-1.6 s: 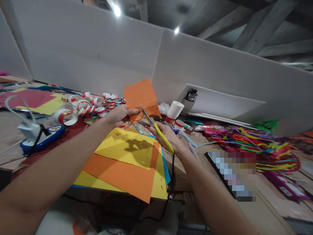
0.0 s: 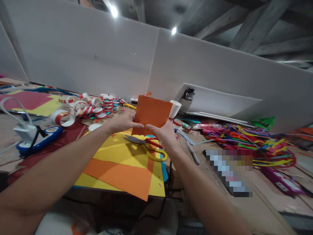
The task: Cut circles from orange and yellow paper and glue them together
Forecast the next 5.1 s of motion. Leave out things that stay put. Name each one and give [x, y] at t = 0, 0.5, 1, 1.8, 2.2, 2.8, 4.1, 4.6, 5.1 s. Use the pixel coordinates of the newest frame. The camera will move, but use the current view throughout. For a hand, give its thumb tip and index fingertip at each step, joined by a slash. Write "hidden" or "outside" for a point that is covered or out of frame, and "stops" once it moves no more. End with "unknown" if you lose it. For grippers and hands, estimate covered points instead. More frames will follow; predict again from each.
yellow-handled scissors: [147, 144] [147, 144] [147, 144] [145, 142] [146, 138] [150, 125] hidden [151, 124] [152, 125]
small orange paper sheet: [152, 115] [156, 113] [159, 113] [135, 99] [130, 95] [140, 94] [151, 101] stops
left hand: [145, 128]/[146, 126] [148, 125]/[147, 124] [149, 121]/[147, 120] [128, 105]/[125, 104] [124, 103]/[120, 102] [132, 104]/[130, 103] [140, 112]/[138, 109] stops
right hand: [147, 124]/[152, 115] [150, 122]/[155, 114] [153, 119]/[159, 111] [151, 150]/[143, 139] [149, 144]/[143, 130] [144, 130]/[145, 130] unknown

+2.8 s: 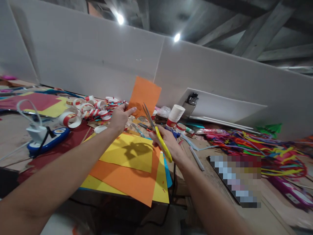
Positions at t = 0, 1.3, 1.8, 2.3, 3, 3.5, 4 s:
small orange paper sheet: [145, 98] [156, 106] [157, 106] stops
left hand: [138, 108]/[135, 106] [145, 116]/[143, 113] [147, 116]/[143, 113] [146, 116]/[143, 113] [144, 117]/[144, 114] [144, 117]/[143, 115] [142, 116]/[141, 114]

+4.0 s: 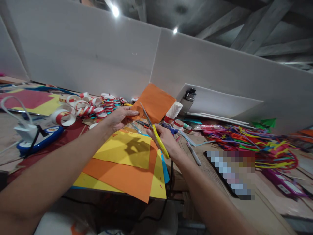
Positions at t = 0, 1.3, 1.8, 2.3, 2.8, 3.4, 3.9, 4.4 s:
yellow-handled scissors: [153, 128] [148, 122] [151, 113] [147, 118] [143, 123] [146, 122] [148, 121] [149, 120]
small orange paper sheet: [154, 104] [142, 131] [142, 127] [145, 121] [135, 96] [144, 97] [151, 101] [152, 101]
right hand: [146, 131]/[151, 136] [151, 127]/[147, 117] [150, 121]/[148, 111] unknown

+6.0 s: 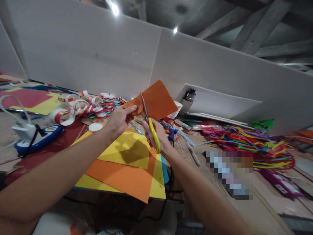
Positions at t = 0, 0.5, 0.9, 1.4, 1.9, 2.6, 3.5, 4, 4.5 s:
yellow-handled scissors: [149, 121] [150, 122] [150, 123] [149, 124] [149, 124] [148, 125] [147, 127] [146, 129] [154, 120]
small orange paper sheet: [154, 101] [154, 103] [154, 105] [152, 108] [151, 109] [151, 112] [147, 115] [144, 119] [133, 128]
left hand: [138, 107]/[136, 105] [138, 107]/[135, 106] [137, 107]/[134, 105] [134, 107]/[133, 103] [133, 107]/[132, 104] [135, 110]/[137, 107] [131, 111]/[132, 109] [128, 113]/[124, 109] [135, 125]/[135, 120]
right hand: [141, 122]/[146, 128] [142, 123]/[147, 132] [142, 125]/[148, 131] [141, 126]/[148, 133] [141, 125]/[145, 133] [141, 126]/[146, 132] [139, 129]/[146, 136] [137, 131]/[146, 137] [143, 123]/[145, 121]

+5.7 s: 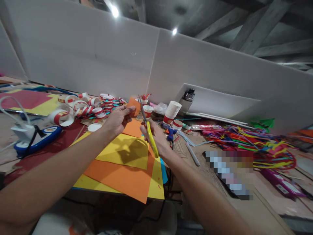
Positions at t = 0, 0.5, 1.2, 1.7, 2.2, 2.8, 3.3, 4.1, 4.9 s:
yellow-handled scissors: [148, 124] [148, 124] [148, 124] [147, 125] [147, 125] [147, 125] [146, 127] [157, 122] hidden
orange paper circle: [134, 108] [134, 108] [132, 107] [130, 108] [131, 109] [130, 110] [126, 112] [142, 127] [131, 108]
left hand: [137, 108]/[132, 108] [138, 109]/[134, 109] [136, 108]/[131, 108] [131, 108]/[131, 107] [134, 111]/[133, 110] [133, 111]/[132, 110] [129, 113]/[126, 111] [143, 131]/[141, 130] [133, 107]/[129, 108]
right hand: [139, 127]/[141, 125] [140, 128]/[144, 131] [140, 126]/[144, 131] [139, 128]/[144, 132] [140, 126]/[144, 132] [138, 127]/[145, 133] [138, 130]/[145, 136] [145, 126]/[149, 119] unknown

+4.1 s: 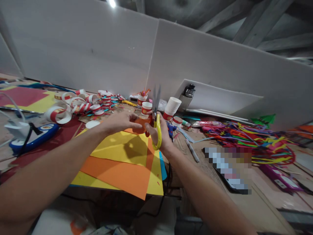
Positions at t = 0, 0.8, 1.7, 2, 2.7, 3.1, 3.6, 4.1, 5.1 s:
yellow-handled scissors: [156, 119] hidden [148, 121] [148, 121] [148, 120] [148, 121] [148, 121] [147, 123] [146, 125]
orange paper circle: [141, 124] [129, 104] [134, 106] [134, 107] [134, 107] [133, 107] [131, 107] [129, 108] [125, 111]
left hand: [142, 128]/[139, 127] [131, 103]/[127, 105] [135, 105]/[131, 107] [136, 106]/[132, 107] [137, 106]/[132, 107] [135, 106]/[132, 106] [133, 106]/[132, 105] [131, 107]/[129, 106] [129, 112]/[123, 112]

